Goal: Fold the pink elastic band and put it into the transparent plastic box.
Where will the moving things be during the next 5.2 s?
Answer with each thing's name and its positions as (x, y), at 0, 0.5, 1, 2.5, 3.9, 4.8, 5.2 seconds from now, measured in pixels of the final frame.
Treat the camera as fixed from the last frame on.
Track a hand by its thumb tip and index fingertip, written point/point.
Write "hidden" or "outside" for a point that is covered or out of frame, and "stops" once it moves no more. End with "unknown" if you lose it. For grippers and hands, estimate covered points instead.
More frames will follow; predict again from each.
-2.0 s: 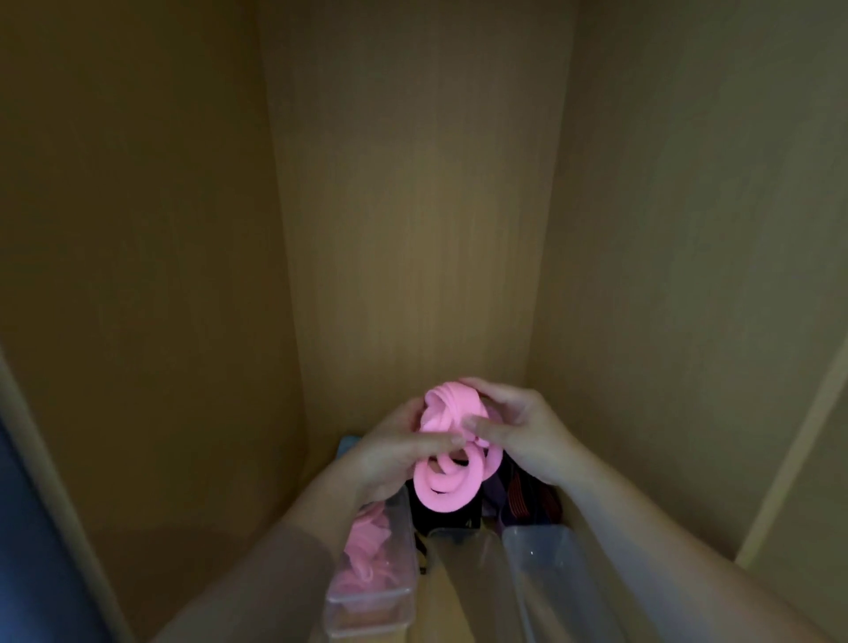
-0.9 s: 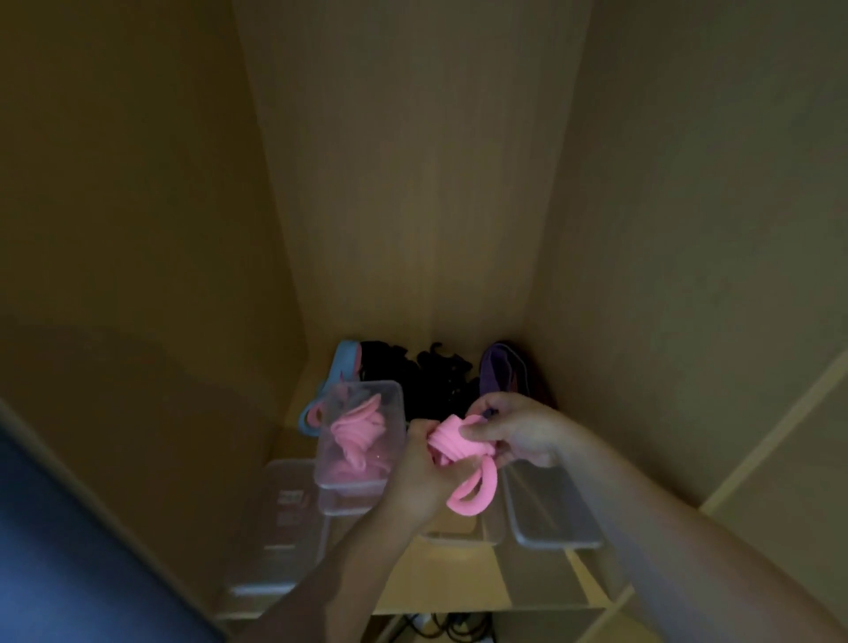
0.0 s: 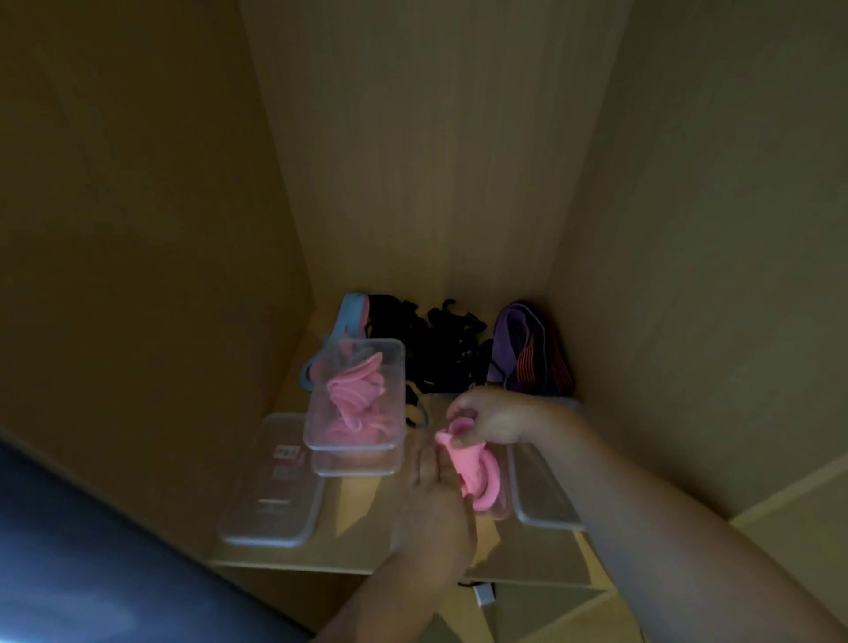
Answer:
pink elastic band bundle: (469, 463) (469, 462) (472, 457) (437, 502) stops
transparent plastic lid: (276, 477) (276, 477) (276, 477) (274, 483) (229, 440) (467, 446) (464, 455)
left hand: (470, 487)/(441, 427) (473, 507)/(446, 483) (483, 479)/(450, 413) (247, 610)/(249, 538) (164, 518)/(204, 468) (447, 516)/(427, 448) (446, 503)/(421, 468)
right hand: (451, 445)/(445, 422) (464, 433)/(450, 430) (455, 425)/(461, 421) (286, 542)/(280, 502) (255, 497)/(253, 476) (475, 399)/(482, 367) (460, 401)/(455, 404)

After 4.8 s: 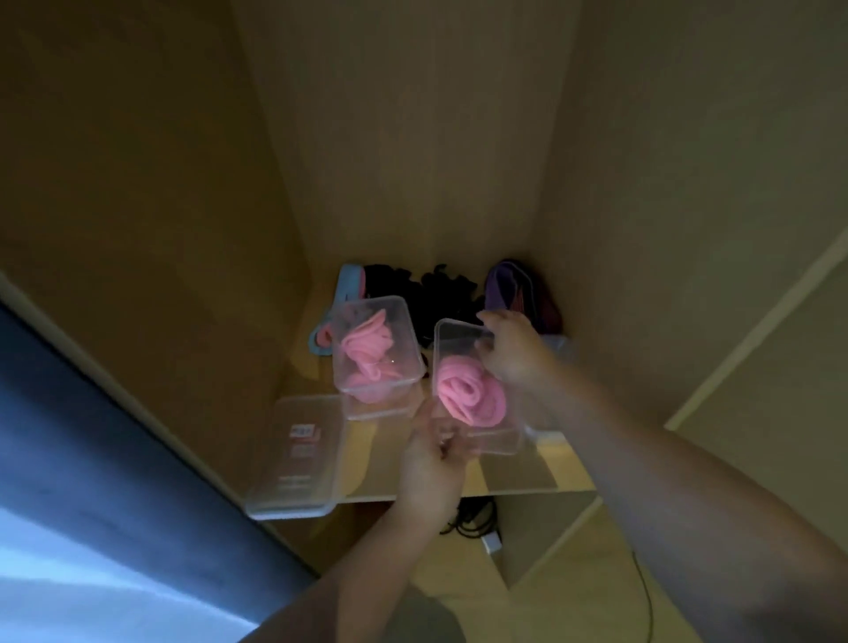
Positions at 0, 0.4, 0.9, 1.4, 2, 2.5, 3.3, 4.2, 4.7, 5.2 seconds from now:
pink elastic band bundle: (470, 391) (470, 391) (470, 391) (470, 391) (470, 391) (470, 391) (470, 391) (470, 391) (470, 391) (457, 443)
transparent plastic box: (476, 400) (476, 400) (476, 400) (476, 400) (476, 400) (476, 400) (476, 400) (476, 400) (476, 400) (458, 450)
transparent plastic lid: (474, 382) (471, 393) (461, 431) (461, 430) (459, 428) (459, 428) (455, 423) (459, 434) (462, 430) (460, 442)
left hand: (464, 437)/(440, 381) (461, 429)/(435, 404) (429, 460)/(412, 426) (478, 463)/(470, 415) (474, 462)/(468, 414) (480, 468)/(475, 413) (470, 471)/(467, 435) (475, 480)/(468, 429) (494, 479)/(459, 406) (416, 528)/(455, 484)
right hand: (477, 341)/(480, 315) (463, 348)/(457, 353) (479, 374)/(465, 374) (518, 388)/(508, 363) (482, 390)/(465, 387) (485, 398)/(460, 366) (467, 375)/(447, 371) (474, 422)/(440, 365) (473, 410)/(449, 362) (473, 398)/(451, 382)

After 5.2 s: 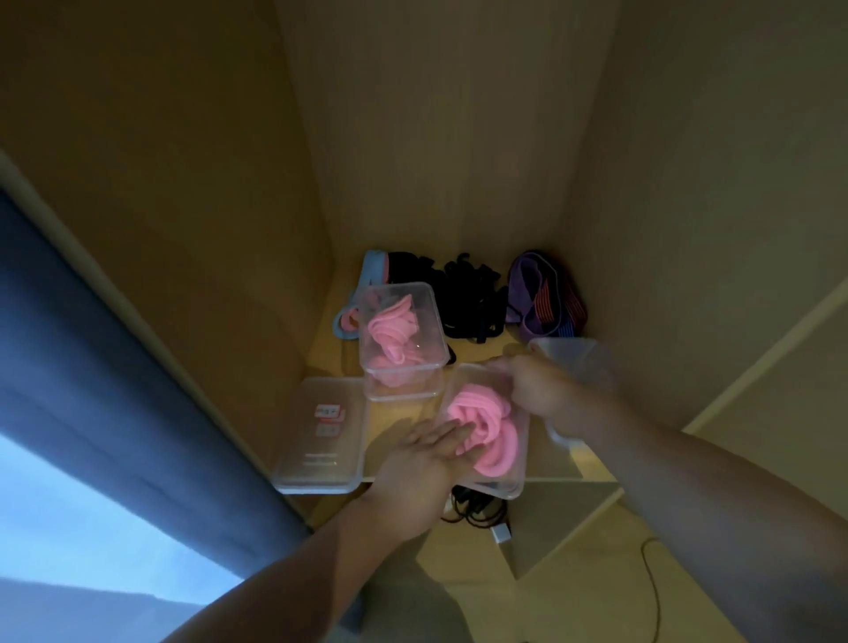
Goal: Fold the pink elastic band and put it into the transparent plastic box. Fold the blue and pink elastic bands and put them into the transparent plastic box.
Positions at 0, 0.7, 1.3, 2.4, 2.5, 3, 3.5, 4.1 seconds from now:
pink elastic band bundle: (484, 427) (471, 349) (394, 303) (390, 293) stops
transparent plastic box: (482, 435) (478, 357) (399, 311) (394, 298) stops
transparent plastic lid: (482, 428) (478, 348) (398, 303) (394, 286) stops
left hand: (438, 509)/(477, 468) (439, 420)/(477, 383) (388, 363)/(397, 316) (362, 326)/(356, 328) (368, 339)/(362, 333) (362, 399)/(346, 335) (403, 437)/(412, 410) (449, 426)/(459, 406)
right hand: (496, 386)/(474, 370) (508, 288)/(489, 283) (411, 258)/(410, 246) (414, 271)/(396, 293) (413, 273)/(397, 294) (463, 302)/(465, 323) (581, 444)/(569, 441) (579, 419)/(567, 416)

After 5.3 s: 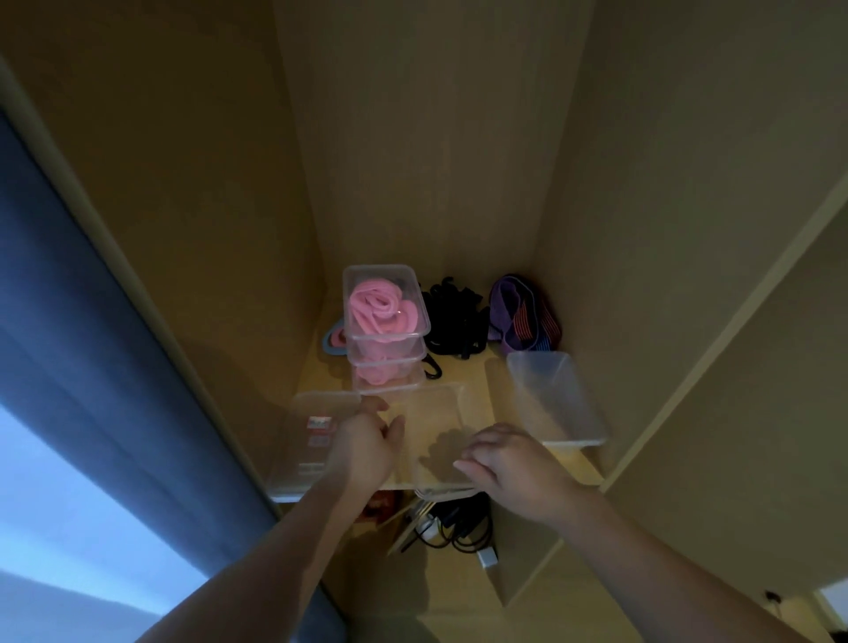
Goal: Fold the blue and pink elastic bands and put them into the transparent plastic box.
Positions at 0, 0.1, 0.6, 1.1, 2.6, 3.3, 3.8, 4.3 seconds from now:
transparent plastic box: (447, 440) (445, 439) (415, 412) stops
blue and pink elastic bands: (334, 339) (334, 339) (334, 339) (334, 339) (353, 265) (389, 171) (402, 175) (436, 187)
left hand: (395, 413)/(383, 403) (377, 400)/(369, 393) (357, 283)/(351, 274) (407, 298)/(389, 266) (403, 308)/(384, 289) (376, 204)/(364, 195) (416, 157)/(412, 137) (440, 229)/(425, 220)
right hand: (452, 455)/(464, 464) (450, 432)/(463, 444) (437, 274)/(435, 282) (379, 254)/(373, 258) (368, 253)/(357, 241) (390, 151)/(379, 132) (416, 128)/(398, 112) (473, 148)/(452, 141)

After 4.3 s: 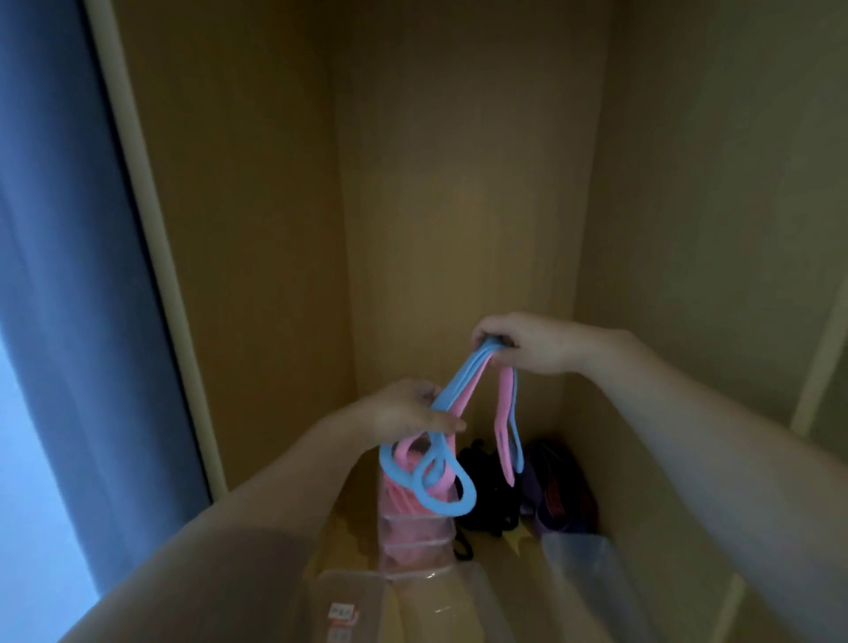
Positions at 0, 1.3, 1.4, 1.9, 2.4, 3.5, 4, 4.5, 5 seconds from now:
blue and pink elastic bands: (461, 391) (461, 440) (465, 436) (461, 397) (514, 392) (494, 367) (505, 375) (493, 384) (494, 385)
left hand: (465, 423)/(453, 412) (453, 394)/(449, 387) (457, 386)/(451, 382) (469, 342)/(469, 346) (471, 269)/(487, 319) (474, 245)/(483, 243) (483, 232)/(509, 236) (484, 250)/(495, 256) (481, 253)/(494, 259)
right hand: (491, 356)/(474, 351) (475, 378)/(449, 350) (472, 399)/(448, 360) (480, 388)/(471, 357) (520, 287)/(533, 299) (551, 233)/(552, 237) (512, 245)/(514, 235) (503, 253)/(505, 251) (501, 255)/(496, 257)

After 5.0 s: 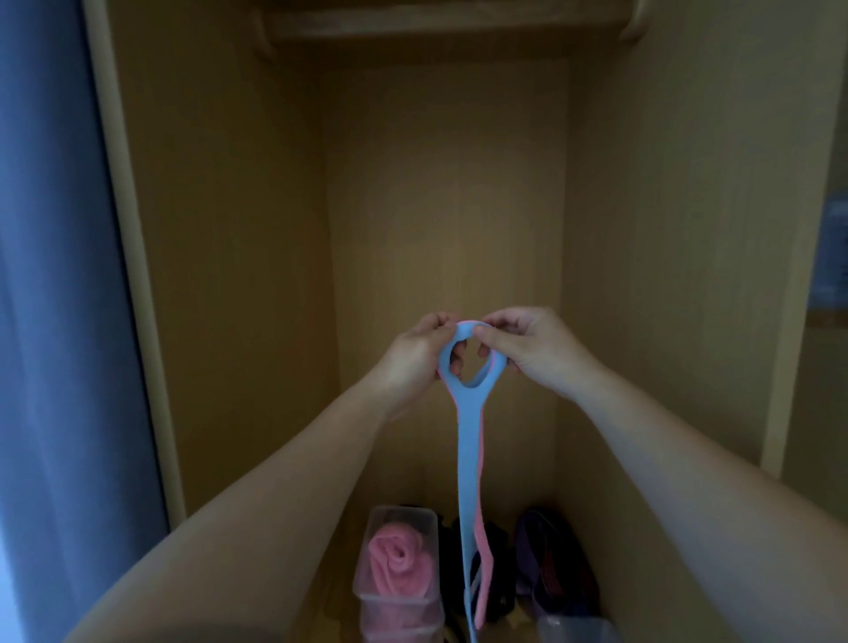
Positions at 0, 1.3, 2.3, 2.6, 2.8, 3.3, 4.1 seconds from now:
blue and pink elastic bands: (470, 457) (482, 465) (476, 474) (472, 457) (476, 466) (509, 498) (506, 497)
left hand: (454, 327)/(467, 332) (477, 393)/(490, 383) (466, 352)/(497, 369) (473, 381)/(494, 383) (477, 387)/(481, 380) (460, 446)/(478, 410) (461, 452)/(462, 417)
right hand: (473, 328)/(469, 330) (491, 335)/(485, 329) (474, 376)/(461, 371) (484, 387)/(500, 346) (483, 391)/(437, 403) (471, 408)/(468, 444) (463, 437)/(469, 466)

